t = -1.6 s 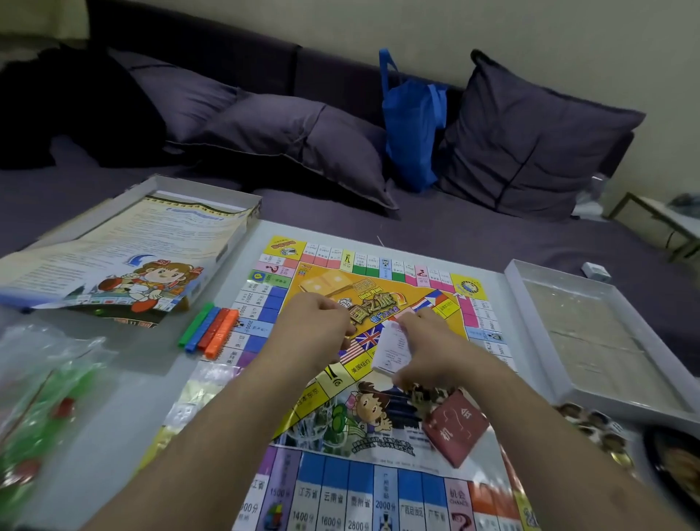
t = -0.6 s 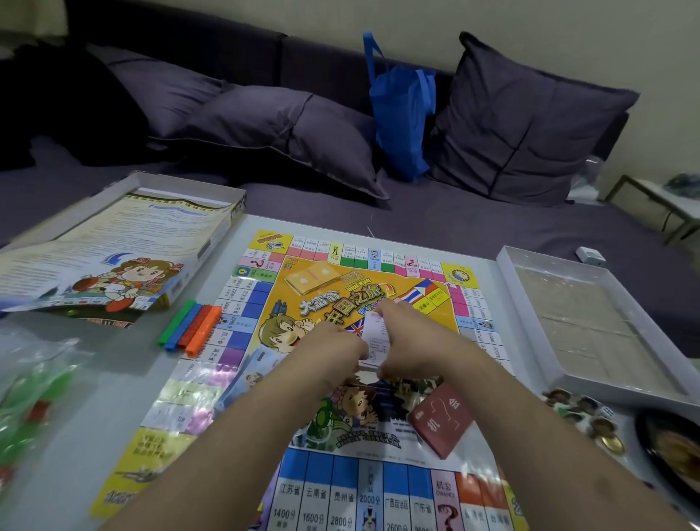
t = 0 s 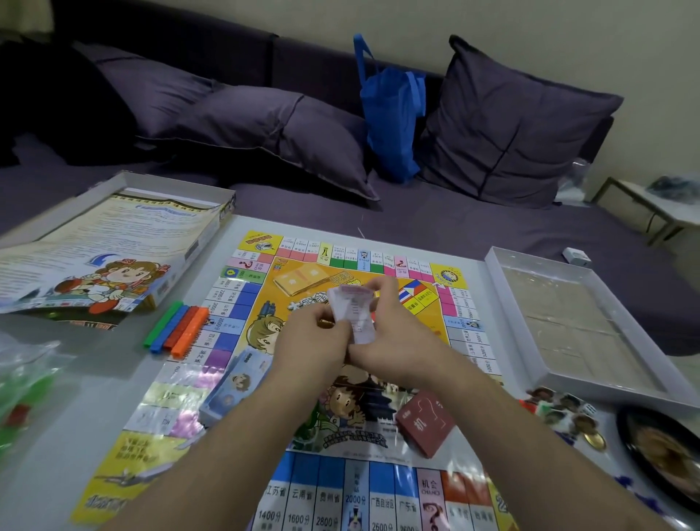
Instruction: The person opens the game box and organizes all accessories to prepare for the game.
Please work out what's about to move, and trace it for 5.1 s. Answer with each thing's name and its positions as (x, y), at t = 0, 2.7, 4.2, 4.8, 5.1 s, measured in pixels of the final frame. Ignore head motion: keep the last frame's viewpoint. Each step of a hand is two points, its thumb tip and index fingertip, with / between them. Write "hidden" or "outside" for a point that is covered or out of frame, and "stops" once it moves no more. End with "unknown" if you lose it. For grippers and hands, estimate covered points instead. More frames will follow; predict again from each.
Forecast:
stack of white cards: (353, 310) (372, 283) stops
thick stack of play money: (236, 385) (228, 391) (275, 325) (273, 325) (275, 315)
left hand: (346, 324)/(358, 325) (208, 314)/(204, 316) (278, 331)/(285, 340) (277, 328)/(280, 342) (239, 288)/(240, 311)
right hand: (338, 350)/(359, 284) (200, 436)/(241, 354) (238, 367)/(274, 328) (233, 367)/(267, 322) (251, 332)/(286, 305)

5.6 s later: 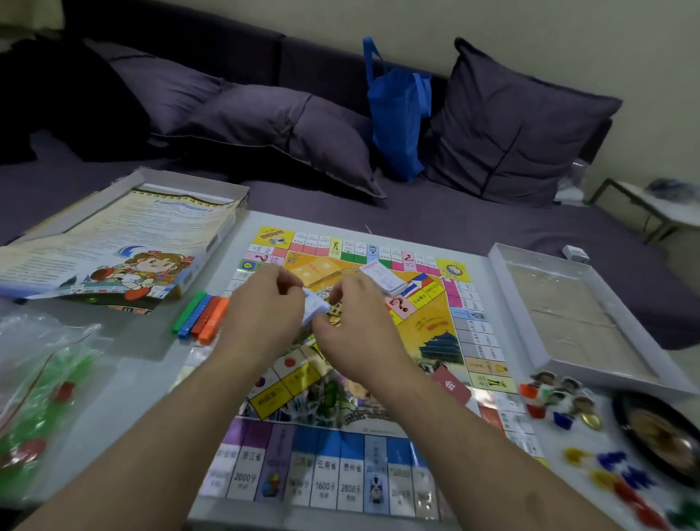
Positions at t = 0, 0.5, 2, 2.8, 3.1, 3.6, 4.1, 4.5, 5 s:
bunch of character tokens: (556, 397) hidden (562, 492) (550, 484) stops
orange plastic stick: (214, 320) (214, 320) (214, 320) (214, 320) (214, 320) (214, 320) (214, 320) (241, 300) (405, 360)
red plastic stick: (205, 316) (205, 316) (205, 316) (205, 316) (205, 316) (205, 316) (220, 305) (233, 295) (387, 363)
green plastic stick: (188, 312) (188, 312) (188, 312) (188, 312) (188, 312) (188, 312) (249, 323) (302, 333) (373, 346)
blue plastic stick: (195, 316) (195, 316) (195, 316) (195, 316) (195, 316) (195, 316) (248, 330) (295, 341) (358, 356)
left hand: (293, 286)/(303, 287) (481, 360)/(499, 359) (554, 469)/(561, 460) (541, 496)/(530, 473) (560, 517)/(542, 466) (443, 407)/(442, 388) (228, 324)/(206, 307) (246, 313)/(218, 294) (407, 400)/(384, 349)
right hand: (318, 310)/(332, 304) (535, 386)/(515, 344) (581, 473)/(577, 474) (565, 506)/(560, 481) (578, 518)/(556, 445) (505, 427)/(491, 395) (344, 384)/(325, 375) (345, 387)/(329, 378) (387, 369)/(379, 366)

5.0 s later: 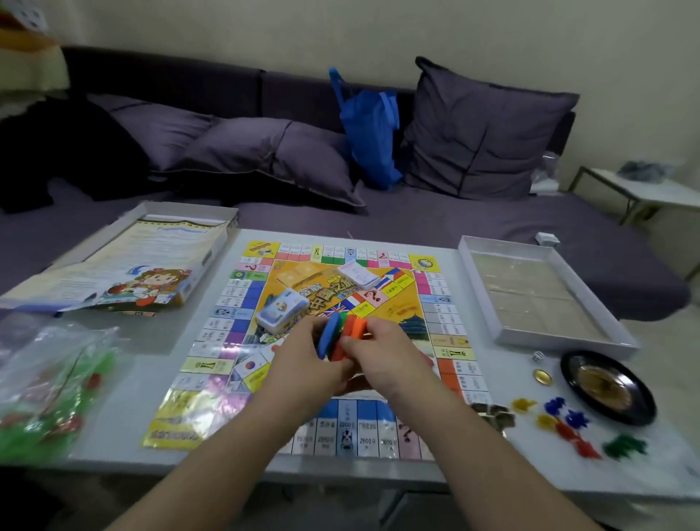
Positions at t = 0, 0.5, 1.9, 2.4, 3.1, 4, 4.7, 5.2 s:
orange plastic stick: (358, 331) (377, 369) (360, 390) (333, 454) (332, 454) (345, 457) stops
red plastic stick: (345, 335) (340, 370) (319, 352) (309, 361) (323, 363) (386, 345) (434, 313) (439, 327)
green plastic stick: (339, 326) (333, 354) (310, 336) (301, 342) (313, 355) (366, 344) (406, 321) (409, 323)
blue plastic stick: (327, 336) (324, 369) (300, 339) (291, 346) (303, 358) (356, 348) (399, 329) (401, 327)
left hand: (359, 361)/(340, 323) (343, 373)/(344, 374) (320, 359)/(318, 358) (314, 367)/(309, 364) (322, 376)/(319, 369) (384, 368)/(382, 352) (419, 344)/(423, 330) (424, 345)/(422, 324)
right hand: (343, 339)/(338, 337) (368, 357)/(366, 361) (355, 396)/(350, 378) (324, 469)/(320, 439) (348, 426)/(350, 388) (376, 347)/(376, 358) (428, 315)/(423, 320) (430, 328)/(434, 340)

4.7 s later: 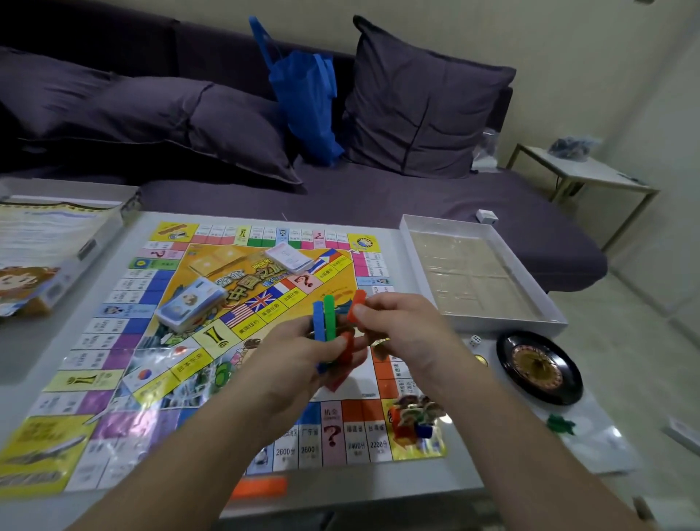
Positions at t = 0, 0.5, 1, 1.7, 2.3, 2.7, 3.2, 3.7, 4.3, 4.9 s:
red plastic stick: (355, 310) (359, 326) (354, 323) (427, 317) hidden hidden hidden hidden (422, 332) (422, 332)
green plastic stick: (329, 317) (332, 321) (328, 318) (322, 334) (326, 328) (323, 274) (284, 220) stops
blue plastic stick: (319, 328) (321, 327) (315, 324) (310, 336) (309, 334) (266, 297) (207, 249) (205, 241) (64, 327) (38, 351)
left hand: (343, 344)/(349, 326) (348, 346)/(346, 321) (348, 342)/(337, 308) (343, 347)/(342, 335) (327, 332)/(341, 322) (286, 290)/(295, 288) (220, 234)/(226, 242) (215, 228)/(226, 234) (42, 310)/(74, 319) outside
right hand: (354, 309)/(349, 315) (355, 325)/(360, 339) (350, 328)/(349, 334) (428, 322)/(427, 329) (338, 329)/(343, 336) (322, 283)/(320, 282) (303, 224)/(296, 221) (297, 224)/(286, 211) (56, 333)/(61, 334) (3, 359)/(28, 346)

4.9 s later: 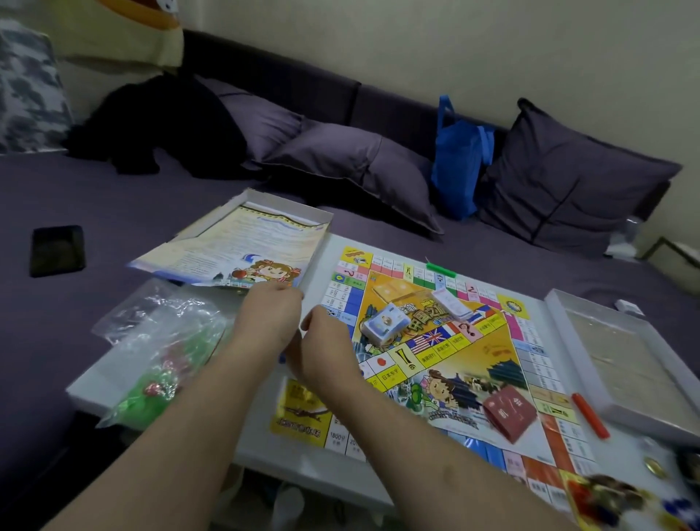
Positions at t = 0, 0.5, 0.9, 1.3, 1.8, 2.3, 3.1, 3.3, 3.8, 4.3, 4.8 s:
thick stack of play money: (385, 324) (385, 322) (385, 321) (384, 318) (438, 377) (501, 432) (483, 405) (475, 398) (469, 405) (470, 413) (454, 412)
blue plastic stick: (311, 333) (285, 340) stops
few blue play banknotes: hidden hidden hidden hidden hidden hidden hidden (522, 402) (528, 418) (534, 425) (520, 495)
left hand: (297, 295)/(305, 305) (357, 330)/(365, 303) (376, 338)/(373, 328) (372, 337)/(369, 317) (481, 371)/(467, 391) (533, 457)/(536, 450) (520, 405)/(497, 397) (506, 399)/(494, 392) (513, 416)/(496, 398) (515, 426)/(496, 408) (490, 419)/(469, 405)
right hand: (292, 332)/(304, 327) (394, 325)/(411, 313) (384, 339)/(400, 332) (382, 333)/(394, 316) (448, 400)/(435, 348) (493, 506)/(499, 390) (504, 410)/(509, 391) (513, 398)/(518, 394) (524, 410)/(520, 399) (524, 422)/(520, 411) (519, 486)/(526, 463)

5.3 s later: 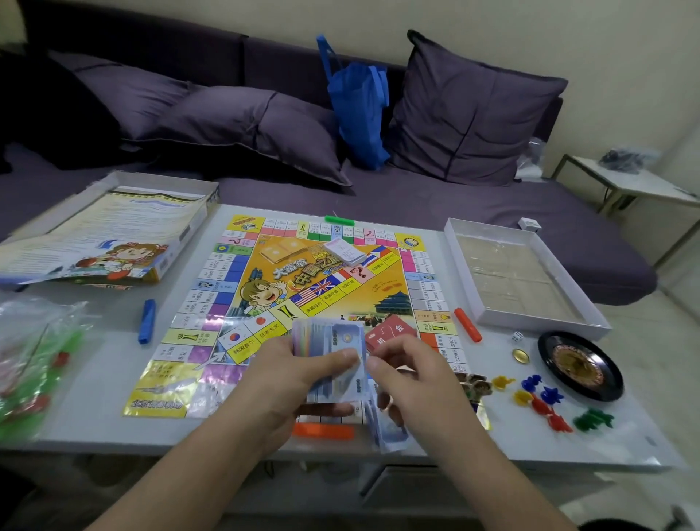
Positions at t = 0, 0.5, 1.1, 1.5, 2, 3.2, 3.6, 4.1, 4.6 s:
thick stack of play money: (329, 359) (333, 359) (335, 362) (336, 362) (355, 343) (364, 349) (373, 342) (346, 336) (341, 332)
few blue play banknotes: hidden (378, 354) (377, 359) (377, 357) (490, 305) (473, 341) hidden hidden hidden
left hand: (358, 357)/(346, 349) (361, 354)/(352, 347) (370, 354)/(359, 348) (369, 357)/(355, 344) (381, 338)/(371, 334) (385, 345)/(374, 340) (398, 336)/(384, 332) (371, 333)/(363, 325) (363, 325)/(359, 320)
right hand: (367, 359)/(373, 360) (382, 352)/(388, 357) (376, 349)/(377, 352) (377, 346)/(378, 355) (492, 299)/(493, 304) (476, 335)/(479, 331) (398, 328)/(409, 327) (383, 327)/(394, 331) (383, 319)/(387, 327)

